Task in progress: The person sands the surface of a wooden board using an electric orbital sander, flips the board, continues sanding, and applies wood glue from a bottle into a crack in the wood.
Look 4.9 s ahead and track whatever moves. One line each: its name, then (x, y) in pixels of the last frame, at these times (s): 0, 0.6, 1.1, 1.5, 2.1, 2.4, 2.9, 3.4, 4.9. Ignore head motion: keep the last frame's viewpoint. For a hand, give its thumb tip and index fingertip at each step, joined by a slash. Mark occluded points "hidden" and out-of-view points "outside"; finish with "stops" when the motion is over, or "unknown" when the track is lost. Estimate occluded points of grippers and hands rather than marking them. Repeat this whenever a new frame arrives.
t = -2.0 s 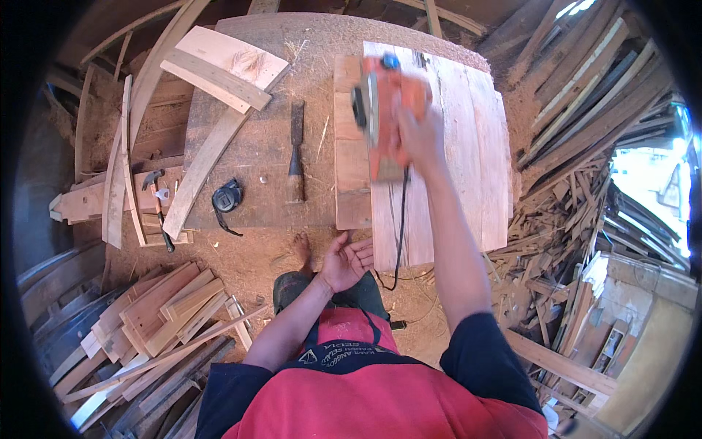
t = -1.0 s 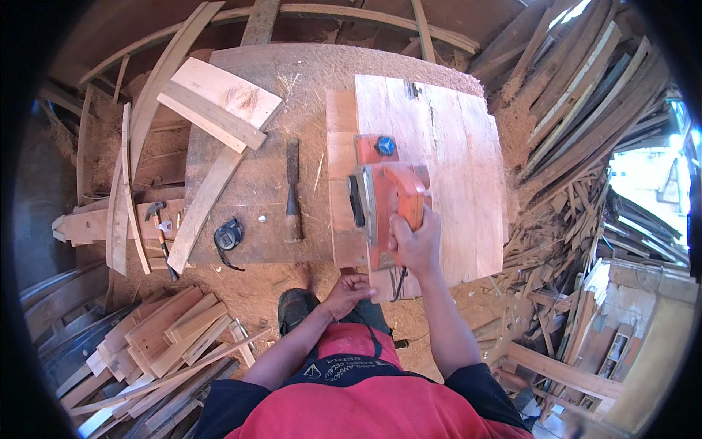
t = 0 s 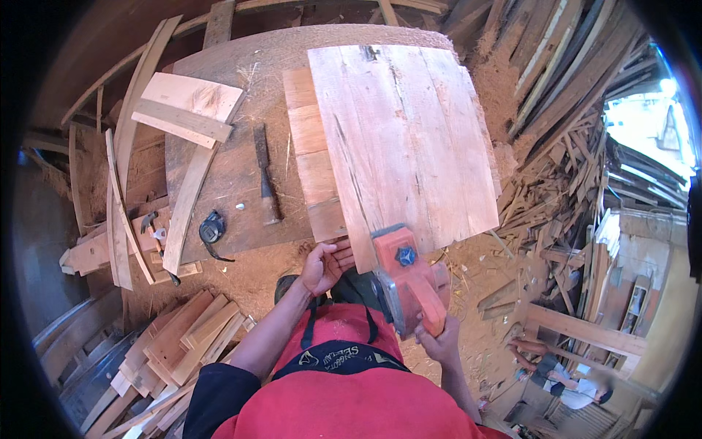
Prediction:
orange electric planer: (410, 281) (367, 137) (374, 103) (428, 276) (389, 99) (381, 52) (449, 259) (410, 105) (413, 60)
left hand: (333, 246)/(356, 243) (354, 260)/(354, 253) (346, 250)/(352, 248) (350, 242)/(356, 246) (347, 248)/(353, 248) (347, 248)/(348, 248) (333, 103)/(319, 86) (331, 111)/(318, 93) (342, 112)/(320, 93)
right hand: (418, 324)/(419, 313) (373, 140)/(374, 144) (380, 93)/(385, 84) (438, 316)/(438, 308) (391, 98)/(389, 103) (375, 33)/(379, 42) (459, 297)/(458, 287) (416, 111)/(413, 110) (416, 49)/(415, 52)

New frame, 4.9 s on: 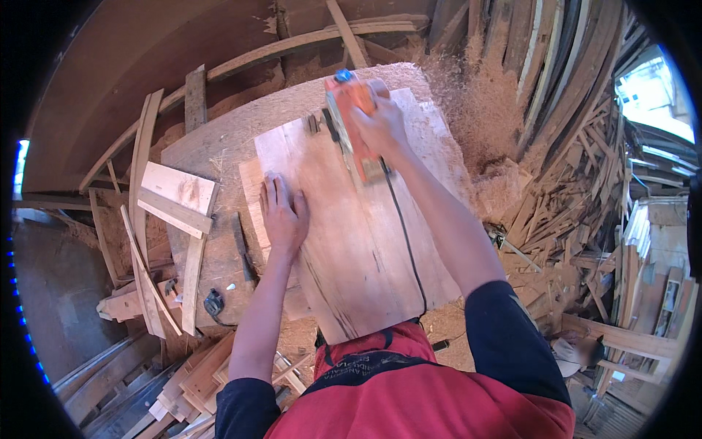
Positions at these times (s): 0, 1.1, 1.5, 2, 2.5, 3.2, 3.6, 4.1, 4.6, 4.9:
orange electric planer: (355, 121) (411, 193) (384, 98) (459, 292) (407, 139) (486, 303) (466, 218) (412, 98) (529, 280) (490, 363)
wide pale wooden board with cracks: (356, 214) (362, 213) (363, 219) (364, 208) (363, 210) (369, 209) (363, 205) (371, 209) (384, 213) (375, 216)
left hand: (298, 193)/(276, 177) (298, 193)/(274, 175) (296, 190)/(274, 173) (294, 191)/(271, 174) (293, 197)/(270, 180) (292, 192)/(270, 175) (293, 196)/(270, 177) (293, 197)/(272, 178) (374, 233)/(363, 203) (447, 286)/(466, 263)
right hand: (353, 108)/(357, 108) (419, 198)/(423, 198) (375, 86)/(382, 86) (465, 328)/(466, 313) (416, 141)/(418, 125) (492, 331)/(494, 321) (478, 244)/(479, 233) (412, 83)/(415, 78) (550, 277)/(541, 276) (505, 358)/(506, 349)

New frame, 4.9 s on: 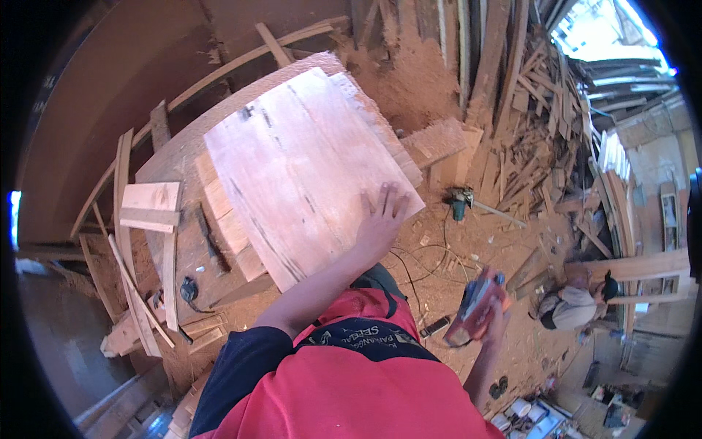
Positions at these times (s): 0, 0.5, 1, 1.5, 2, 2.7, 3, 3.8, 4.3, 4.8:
orange electric planer: (478, 307) (445, 327) (459, 293) (481, 266) (449, 218) (265, 178) (263, 177) (263, 183) (278, 174) (252, 188)
wide pale wooden board with cracks: (307, 176) (273, 217) (263, 221) (281, 228) (289, 186) (271, 191) stops
left hand: (395, 227)/(403, 196) (306, 308)/(334, 293) (247, 296)/(246, 296) (209, 283)/(209, 286) (224, 224)/(231, 227) (230, 324)/(229, 322) (247, 325)/(250, 325) (277, 353)/(279, 354) (150, 357)/(150, 358) (136, 331)/(134, 334)
right hand: (493, 297)/(492, 288) (455, 323)/(454, 318) (469, 287)/(469, 285) (492, 262)/(493, 260) (461, 219)/(464, 218) (248, 162)/(258, 167) (246, 165)/(255, 170) (241, 169)/(247, 171) (266, 174)/(279, 149) (224, 296)/(230, 281)

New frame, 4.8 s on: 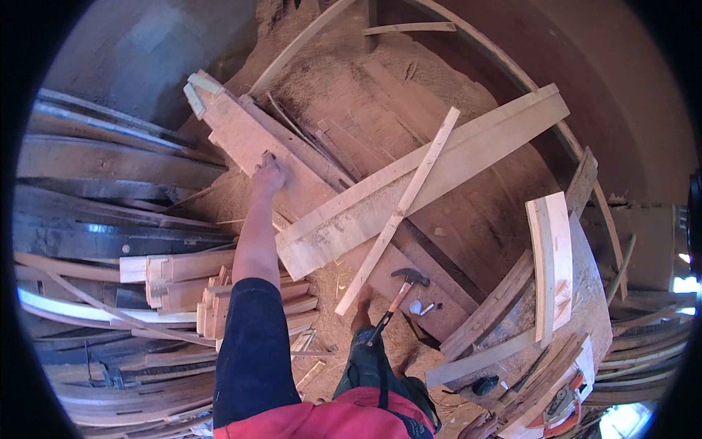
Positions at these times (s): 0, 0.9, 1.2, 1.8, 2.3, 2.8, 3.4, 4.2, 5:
left hand: (281, 164)/(270, 155) (266, 160)/(265, 149) (274, 163)/(271, 153) (281, 170)/(284, 167) (479, 361)/(483, 353) (555, 423)/(556, 418) (551, 417)/(566, 405) (549, 419)/(565, 406) (563, 415)/(578, 398)
right hand: (488, 413)/(501, 412) (468, 407)/(477, 405) (459, 412)/(466, 412) (451, 415)/(451, 414) outside (539, 434)/(540, 433) stops

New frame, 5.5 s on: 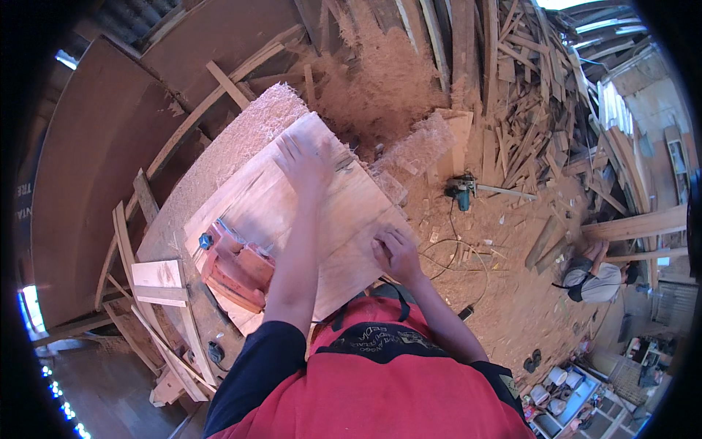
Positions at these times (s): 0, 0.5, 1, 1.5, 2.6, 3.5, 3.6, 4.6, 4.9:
left hand: (325, 139)/(291, 130) (384, 180)/(364, 157) (222, 355)/(220, 350) (210, 398)/(209, 397) (184, 381)/(186, 380) (220, 349)/(221, 342) (231, 343)/(232, 335) (359, 176)/(331, 146) (352, 156)/(320, 132)
right hand: (374, 243)/(377, 239) (377, 237)/(377, 230) (384, 225)/(387, 218) (396, 242)/(418, 226) (365, 358)/(376, 361) (364, 274)/(370, 267) (368, 265)/(373, 258) (361, 243)/(367, 235) (363, 242)/(369, 234)

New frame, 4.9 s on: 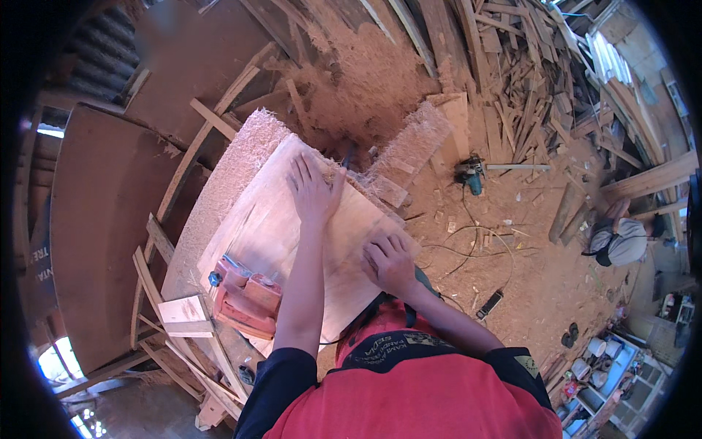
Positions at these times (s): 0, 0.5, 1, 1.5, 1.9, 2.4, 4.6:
left hand: (339, 174)/(302, 157) (322, 165)/(295, 149) (368, 215)/(336, 186) (345, 220)/(317, 201) (345, 215)/(315, 197) (341, 226)/(310, 218) (248, 383)/(248, 386)
right hand: (363, 260)/(367, 250) (392, 226)/(394, 215) (409, 183)/(406, 179) (340, 213)/(324, 186) (329, 209)/(313, 183) (341, 201)/(318, 178) (355, 246)/(355, 230)

